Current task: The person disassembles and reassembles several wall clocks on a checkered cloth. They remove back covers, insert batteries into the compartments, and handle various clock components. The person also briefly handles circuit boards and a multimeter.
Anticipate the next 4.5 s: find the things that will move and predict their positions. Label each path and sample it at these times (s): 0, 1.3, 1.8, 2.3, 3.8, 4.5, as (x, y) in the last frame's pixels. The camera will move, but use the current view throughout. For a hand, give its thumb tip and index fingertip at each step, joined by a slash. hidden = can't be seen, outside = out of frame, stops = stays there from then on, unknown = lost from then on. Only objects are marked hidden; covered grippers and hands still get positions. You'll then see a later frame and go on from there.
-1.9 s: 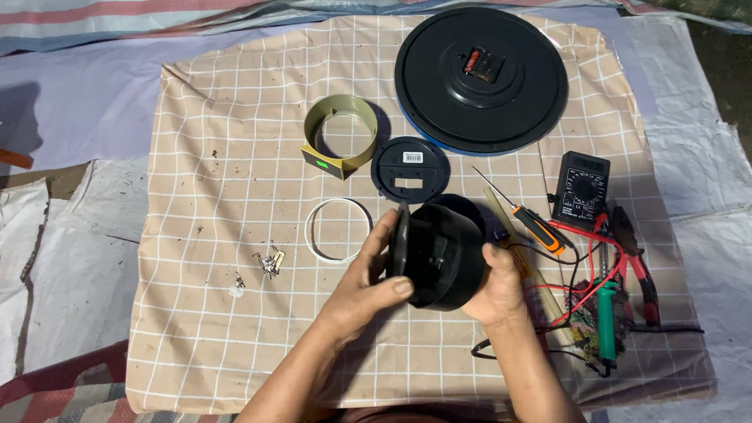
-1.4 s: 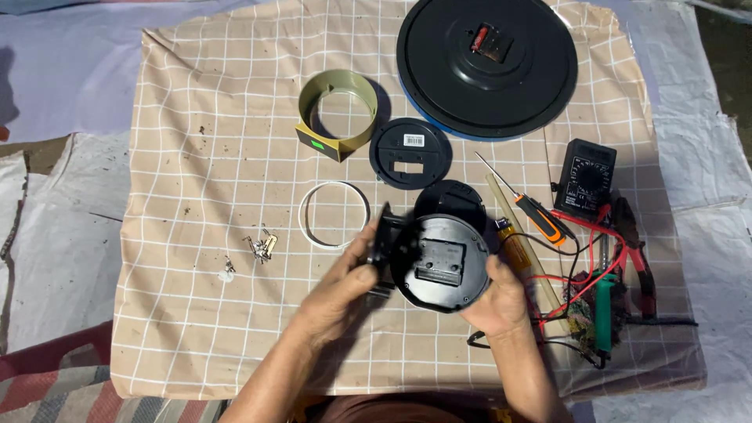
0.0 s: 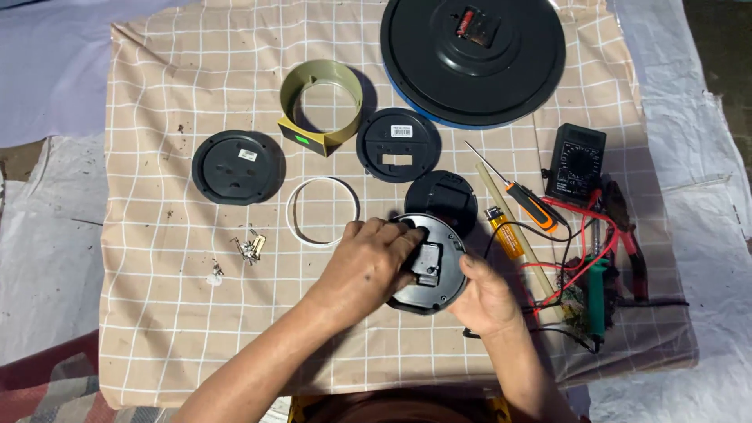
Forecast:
black clock housing: (425, 263) (508, 230) (499, 235) (428, 258) (387, 249) (440, 239)
black clock dial with empty movement: (425, 263) (383, 271) (396, 247) (378, 247) stops
yellow-green clock housing: (321, 106) (321, 106) (321, 106) (321, 106) (321, 106) (320, 83)
left hand: (411, 282)/(419, 238) (372, 286)/(371, 251) (402, 253)/(389, 213) (406, 255)/(395, 242) (364, 256)/(349, 220) (335, 119)/(313, 113)
right hand: (460, 254)/(435, 242) (569, 247)/(518, 218) (559, 247)/(508, 219) (482, 258)/(447, 225) (429, 244)/(426, 245) (482, 236)/(475, 231)

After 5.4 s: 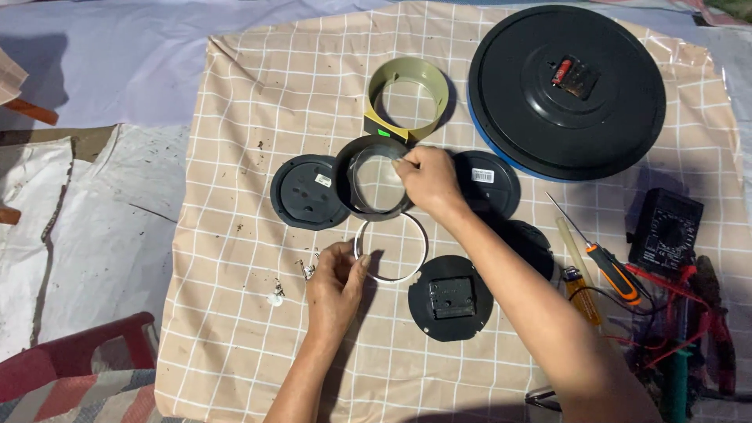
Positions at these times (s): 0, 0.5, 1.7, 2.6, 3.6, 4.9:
black clock dial with red battery: (528, 247) (528, 247) (528, 247) (528, 247) (516, 261) (525, 247)
white plastic ring: (390, 246) (374, 247) (366, 247) stops
left hand: (368, 262)/(350, 250) (347, 251)/(336, 243) (84, 5)/(80, 0) (430, 328)/(412, 289) (427, 311)/(426, 292) (425, 311)/(426, 294)
right hand: (397, 166)/(397, 169) (386, 166)/(393, 170) outside (491, 314)/(500, 284) (514, 288)/(529, 246) (489, 308)/(501, 283)

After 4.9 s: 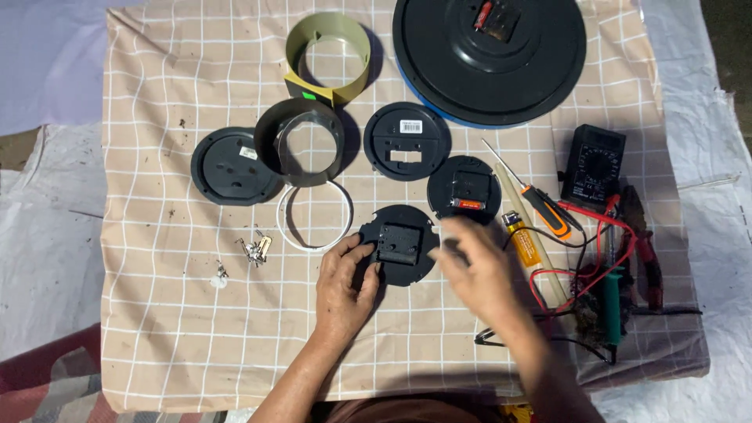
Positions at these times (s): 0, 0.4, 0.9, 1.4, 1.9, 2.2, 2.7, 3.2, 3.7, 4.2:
black clock housing: (300, 142) (300, 142) (300, 142) (300, 142) (300, 142) (300, 142) (300, 142) (300, 142) (311, 136) (322, 131)
black clock dial with red battery: (463, 192) (463, 192) (463, 192) (463, 192) (462, 190) (463, 190) (456, 183) (293, 138) (307, 128) (311, 124)
left hand: (373, 264)/(370, 247) (372, 268)/(368, 249) (374, 264)/(371, 245) (376, 262)/(371, 243) (404, 269)/(378, 218) (405, 267)/(389, 217) (385, 265)/(380, 233) (330, 244)/(324, 235) (293, 150)/(270, 134) (407, 269)/(397, 223)
right hand: (434, 253)/(442, 227) (403, 266)/(407, 233) (408, 175)/(393, 164) (491, 156)/(496, 138) (466, 210)/(478, 166) (460, 216)/(472, 168) (454, 213)/(464, 163) (300, 164)/(302, 107) (308, 140)/(319, 104) (318, 137)/(329, 92)

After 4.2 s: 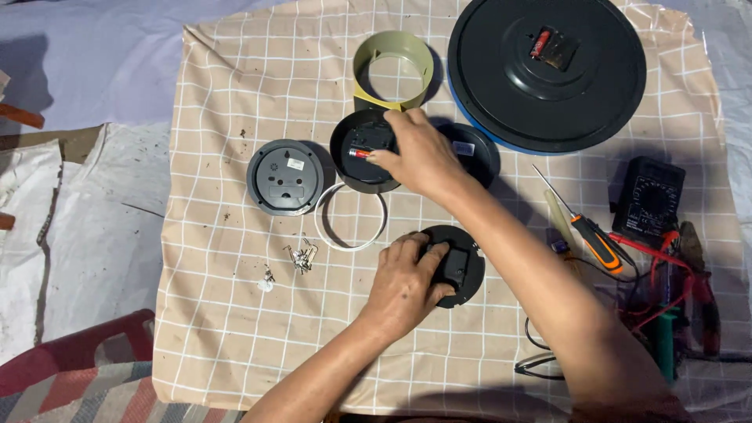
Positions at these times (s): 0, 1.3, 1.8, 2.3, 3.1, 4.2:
black clock dial with empty movement: (448, 267) (402, 74) (398, 68) stops
large black wall clock: (546, 68) (546, 68) (546, 68) (546, 73) (561, 84) (568, 178)
left hand: (451, 293)/(444, 246) (410, 87)/(387, 45) (468, 25)/(460, 6) (498, 35)/(460, 34) (513, 26)/(471, 41) (477, 131)/(460, 115)
right hand: (374, 157)/(387, 115) (518, 293)/(521, 277) (650, 108)/(650, 110) (630, 74)/(632, 95) (624, 80)/(635, 89) (682, 198)/(661, 179)

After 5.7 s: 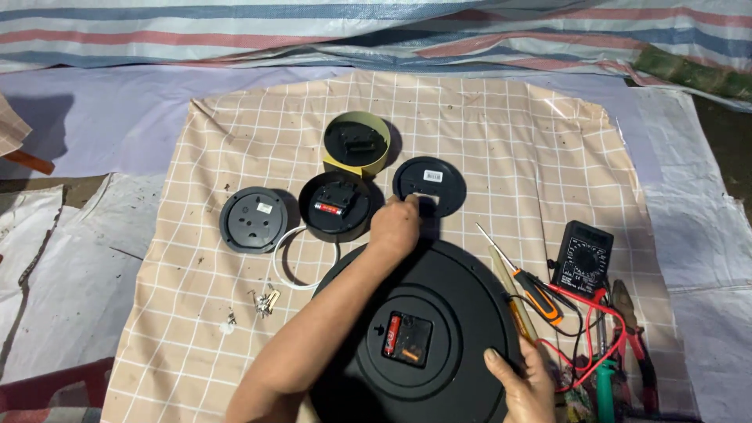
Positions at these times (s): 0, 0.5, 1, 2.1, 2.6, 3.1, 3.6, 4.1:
black clock housing: (335, 207) (335, 207) (329, 194) (319, 210) (319, 201) (311, 202) stops
black clock dial with red battery: (334, 203) (334, 203) (330, 192) (317, 208) (320, 199) (309, 201) stops
white plastic ring: (307, 257) (307, 257) (307, 257) (255, 257) (249, 268) stops
large black wall clock: (411, 343) (424, 317) (424, 316) (424, 318) (420, 320) (397, 305) (394, 307) (393, 312)
black back cover with rectangular cutout: (428, 188) (442, 171) stops
left hand: (412, 214)/(410, 207) (322, 234)/(330, 221) (352, 225)/(304, 184) (242, 232)/(237, 225) (330, 239)/(304, 185) (337, 314)/(319, 284) (332, 331)/(319, 309) (326, 333)/(308, 311)
right hand: (491, 351)/(508, 330) (493, 341)/(511, 322) (491, 335)/(510, 320) (491, 340)/(512, 323) (492, 336)/(511, 320) (465, 315)/(489, 301) (472, 314)/(496, 299) (432, 334)/(454, 306)

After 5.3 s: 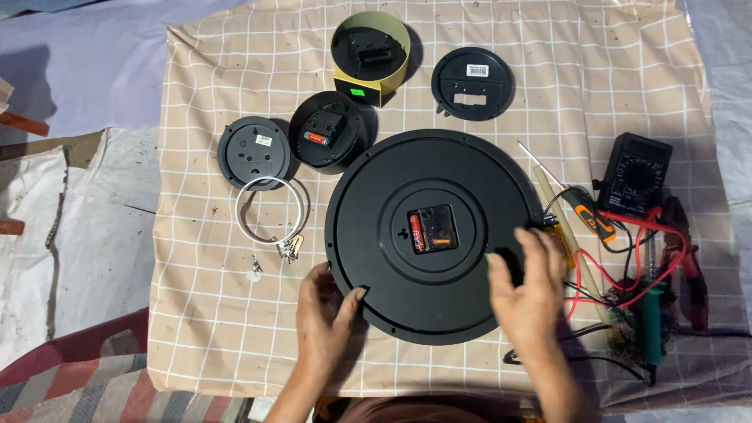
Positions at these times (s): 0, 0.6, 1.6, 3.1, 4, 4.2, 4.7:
translucent movement cover: (439, 227) (432, 227) (488, 206) (516, 131) stops
left hand: (359, 293)/(324, 264) (368, 302)/(349, 279) stops
right hand: (494, 256)/(519, 233) (420, 244)/(435, 208) (498, 208)/(504, 197) (460, 238)/(454, 230) (446, 214)/(445, 209) stops

